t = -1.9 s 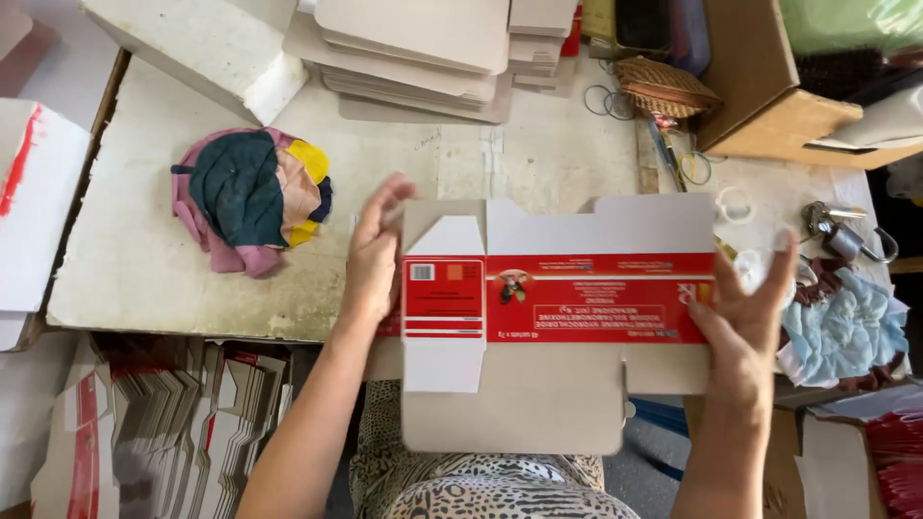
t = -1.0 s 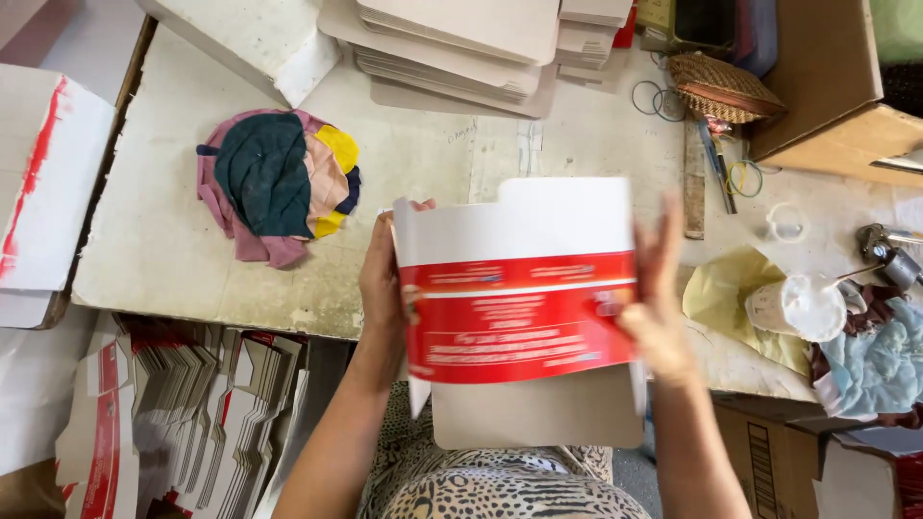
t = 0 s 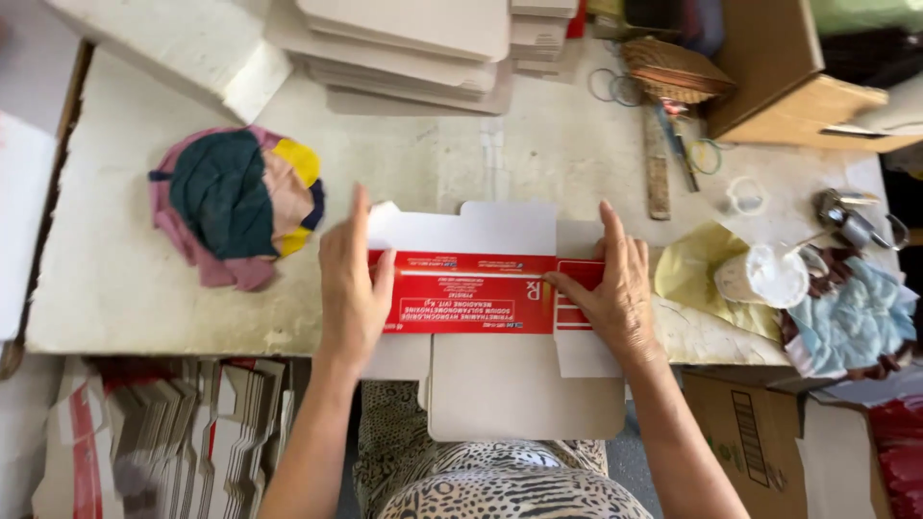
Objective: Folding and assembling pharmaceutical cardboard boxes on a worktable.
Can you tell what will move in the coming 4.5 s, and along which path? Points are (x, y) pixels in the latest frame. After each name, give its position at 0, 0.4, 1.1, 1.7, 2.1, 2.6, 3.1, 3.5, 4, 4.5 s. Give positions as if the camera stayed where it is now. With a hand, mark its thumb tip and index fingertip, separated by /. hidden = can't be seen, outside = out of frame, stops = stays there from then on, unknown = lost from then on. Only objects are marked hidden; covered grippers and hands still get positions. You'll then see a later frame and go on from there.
red and white medicine carton: (498, 310) (522, 311) (517, 311) (511, 319) (508, 332) (500, 328) (494, 340) (521, 346) (504, 357) (505, 310)
left hand: (403, 261)/(355, 199) (470, 322)/(402, 244) (468, 321)/(409, 249) (469, 324)/(405, 255) (472, 323)/(405, 276) (467, 294)/(479, 227) (504, 291)/(496, 265) (536, 334)/(519, 334) (512, 299)/(492, 303) (514, 290)/(469, 208)
right hand: (550, 277)/(612, 199) (574, 266)/(649, 196) (706, 263)/(717, 220) (648, 254)/(632, 241) (448, 253)/(411, 233) (583, 269)/(632, 215) (551, 324)/(568, 202) (495, 277)/(461, 156) (579, 279)/(577, 194) (497, 174)/(503, 99)

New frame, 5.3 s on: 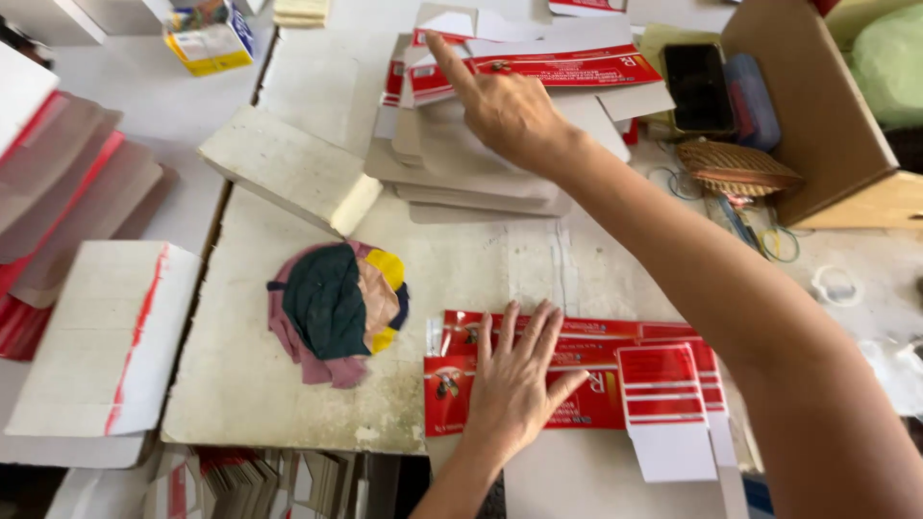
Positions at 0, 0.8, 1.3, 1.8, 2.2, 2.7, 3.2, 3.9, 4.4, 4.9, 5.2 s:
red and white medicine carton: (537, 84) (573, 357) (662, 412) (567, 414) (561, 407) (568, 406) (594, 404) (589, 408) (571, 403) (584, 404) (576, 405)
left hand: (586, 378)/(556, 311) (468, 355)/(480, 334) (513, 336)/(497, 290) (443, 327)/(441, 310) (373, 335)/(426, 313) (470, 356)/(432, 303) (549, 411)/(483, 334) (532, 404)/(475, 336) (532, 402)/(468, 337) (541, 406)/(479, 366) (551, 412)/(498, 358)
right hand: (486, 106)/(449, 37) (717, 316)/(787, 242) (844, 384)/(921, 274) (682, 370)/(697, 284) (623, 376)/(690, 305) (625, 373)/(690, 312) (720, 360)/(758, 311) (734, 349)/(727, 318) (727, 352)/(713, 348) (516, 348)/(473, 329) (656, 354)/(679, 318)

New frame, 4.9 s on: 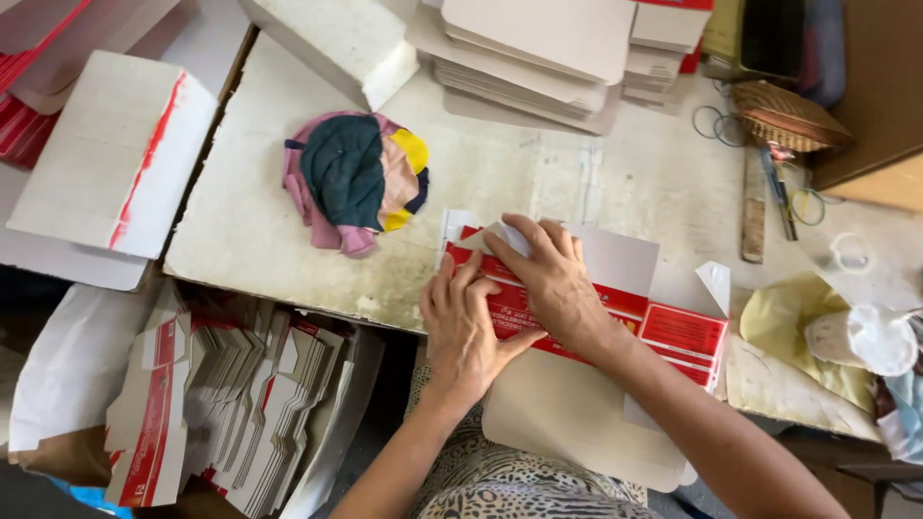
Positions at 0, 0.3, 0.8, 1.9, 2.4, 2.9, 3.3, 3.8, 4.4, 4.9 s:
red and white medicine carton: (584, 339) (576, 337) (600, 361) (632, 389) (572, 340) (565, 311) stops
red and white medicine carton: (545, 29) (545, 29) (545, 29) (545, 29) (545, 29) (545, 29) (545, 29) (545, 29) outside (554, 262)
multicolored cloth bundle: (355, 179) (355, 179) (355, 179) (355, 179) (355, 179) (355, 179) (352, 199) (353, 222) stops
left hand: (540, 334)/(487, 283) (550, 340)/(510, 275) (618, 271)/(636, 242) (658, 357)/(622, 347) (545, 282)/(564, 247) (607, 300)/(575, 236) (603, 296)/(573, 231) (602, 289)/(569, 229) (597, 286)/(564, 228) (560, 320)/(549, 280)
right hand: (527, 272)/(488, 245) (670, 300)/(707, 265) (744, 339)/(871, 309) (691, 325)/(671, 235) (620, 262)/(640, 199) (431, 51)/outside (340, 228)/(276, 132) outside outside (532, 292)/(478, 236)

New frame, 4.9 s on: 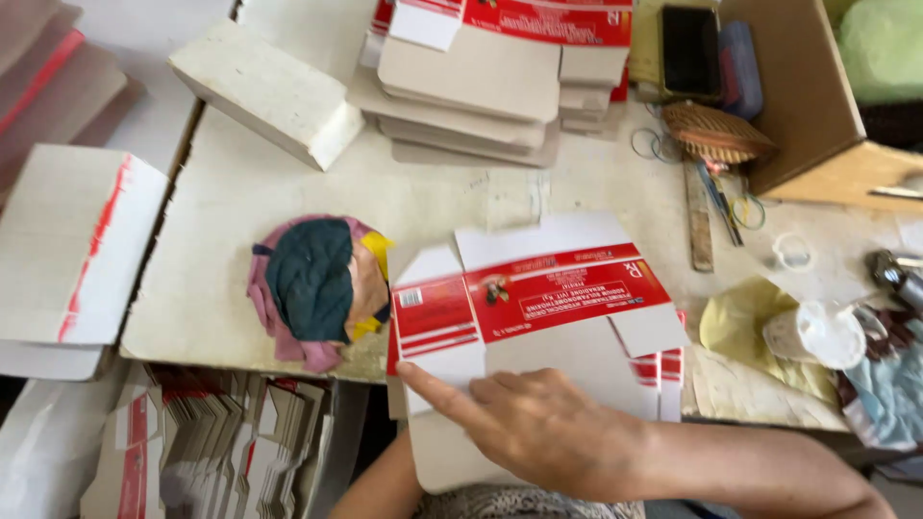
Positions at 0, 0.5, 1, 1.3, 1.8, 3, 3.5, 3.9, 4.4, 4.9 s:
red and white medicine carton: (526, 324) (585, 345) (656, 421) (537, 398) (548, 380) (592, 386) (578, 380) (575, 380) (564, 381) (570, 374)
left hand: (546, 366)/(530, 325) (504, 323)/(496, 283) (498, 326)/(490, 282) (422, 295)/(439, 287) (447, 337)/(419, 277) (528, 384)/(465, 309) (523, 380)/(462, 307) (524, 383)/(460, 310) (524, 383)/(460, 316) (530, 381)/(467, 344)
right hand: (509, 359)/(448, 316) (739, 309)/(820, 231) (842, 398)/(903, 300) (666, 369)/(712, 279) (627, 340)/(724, 280) (707, 343)/(751, 293) (876, 394)/(881, 335) (716, 333)/(710, 294) (749, 319)/(762, 303) (496, 308)/(464, 292)

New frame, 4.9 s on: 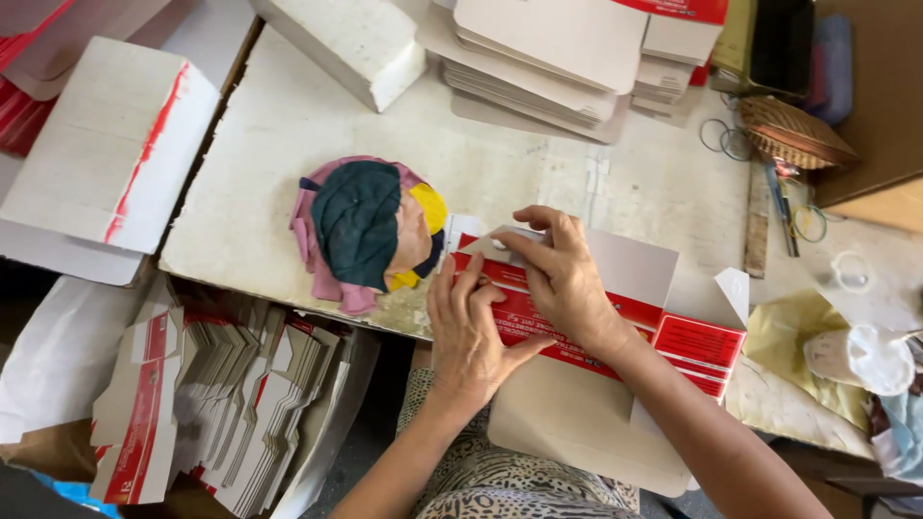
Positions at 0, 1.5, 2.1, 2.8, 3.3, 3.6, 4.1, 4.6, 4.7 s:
red and white medicine carton: (598, 339) (635, 392) (653, 404) (592, 382) (583, 338) (589, 322) stops
red and white medicine carton: (560, 32) (560, 32) (560, 32) (560, 32) (560, 32) (560, 32) outside (564, 302) (571, 300)
left hand: (551, 341)/(496, 293) (651, 411)/(614, 407) (672, 415)/(636, 414) (594, 362)/(576, 352) (584, 297)/(558, 229) (592, 291)/(563, 225) (587, 286)/(563, 221) (556, 274)/(549, 237) (536, 262)/(540, 234)
right hand: (531, 262)/(501, 239) (628, 324)/(644, 199) (615, 331)/(590, 228) (696, 332)/(710, 269) (608, 184)/(656, 99) outside outside (680, 270)/(746, 203) (713, 244)/(811, 184)

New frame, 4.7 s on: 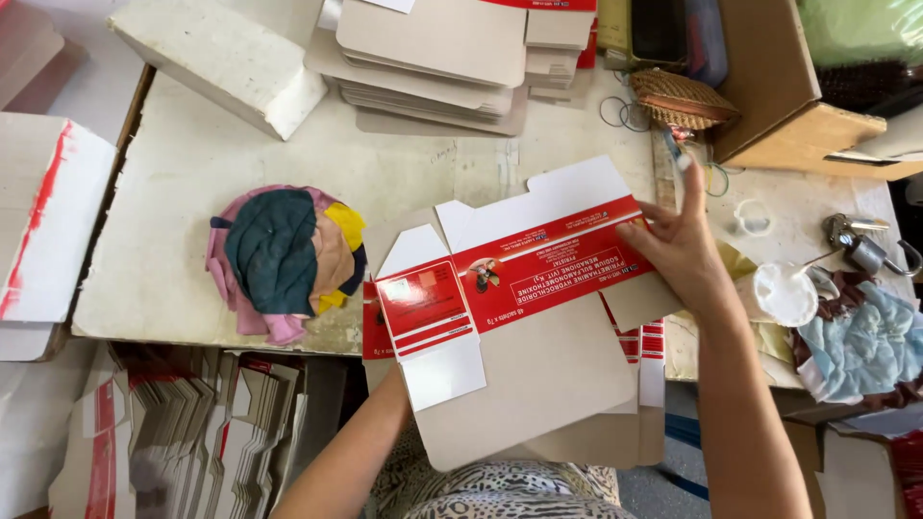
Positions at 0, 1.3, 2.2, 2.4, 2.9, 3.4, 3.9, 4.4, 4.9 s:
red and white medicine carton: (519, 300) (518, 356) (534, 341) (543, 344) (546, 348) (540, 345) (546, 348) (537, 340) (541, 364)
left hand: (471, 271)/(474, 243) (408, 275)/(417, 263) (434, 294)/(404, 242) (498, 344)/(438, 276) (495, 348)/(422, 281) (499, 344)/(428, 277) (501, 344)/(437, 299) (508, 347)/(457, 299) (531, 282)/(547, 247)
right hand: (631, 225)/(701, 156) (621, 326)/(663, 234) (588, 318)/(658, 260) (599, 314)/(688, 253) (690, 286)/(696, 246) (679, 292)/(675, 275) (493, 283)/(462, 256) (611, 291)/(619, 268) (671, 324)/(794, 274)

